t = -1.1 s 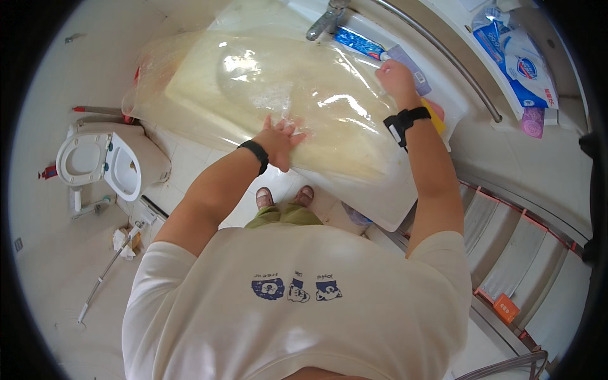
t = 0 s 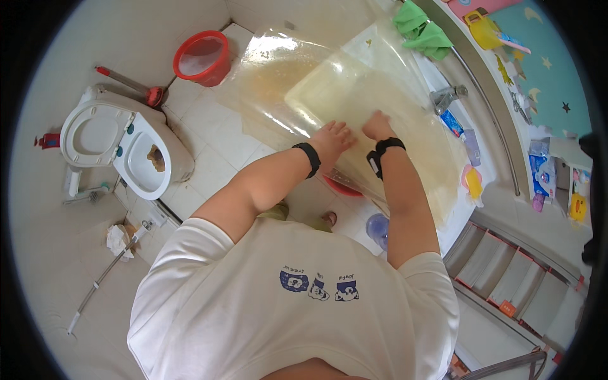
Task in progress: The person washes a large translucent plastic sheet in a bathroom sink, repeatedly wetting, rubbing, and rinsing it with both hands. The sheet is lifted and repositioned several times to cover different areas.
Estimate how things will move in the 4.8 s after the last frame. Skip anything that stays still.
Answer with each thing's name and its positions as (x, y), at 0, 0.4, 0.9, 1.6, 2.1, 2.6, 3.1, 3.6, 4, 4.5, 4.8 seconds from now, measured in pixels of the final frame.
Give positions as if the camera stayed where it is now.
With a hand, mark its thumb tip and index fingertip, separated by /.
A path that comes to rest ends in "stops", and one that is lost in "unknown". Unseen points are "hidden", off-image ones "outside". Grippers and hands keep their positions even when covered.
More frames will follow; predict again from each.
large translucent yellowish plastic sheet: (342, 119) (348, 125) (355, 129) (356, 117) (359, 124) (358, 127) (359, 122) (355, 118) (356, 123) (349, 124) (347, 120)
small white wipe: hidden (402, 170) hidden hidden hidden hidden hidden (368, 112) (355, 118) (334, 127) (369, 151)
left hand: (331, 163)/(354, 138) (327, 163)/(355, 137) (333, 154)/(352, 132) (362, 159)/(366, 144) (343, 156)/(361, 137) (329, 156)/(352, 132) (324, 157)/(349, 132) (325, 162)/(351, 134) (329, 156)/(354, 132) (301, 125)/(311, 111) (276, 107)/(285, 95)
right hand: (363, 126)/(371, 114) (384, 179)/(395, 173) (376, 176)/(383, 165) (413, 193)/(418, 191) (405, 194)/(409, 194) (357, 160)/(372, 148) (412, 144)/(431, 135) (356, 136)/(360, 112) (405, 189)/(416, 178) (322, 147)/(331, 129) (356, 166)/(365, 149)

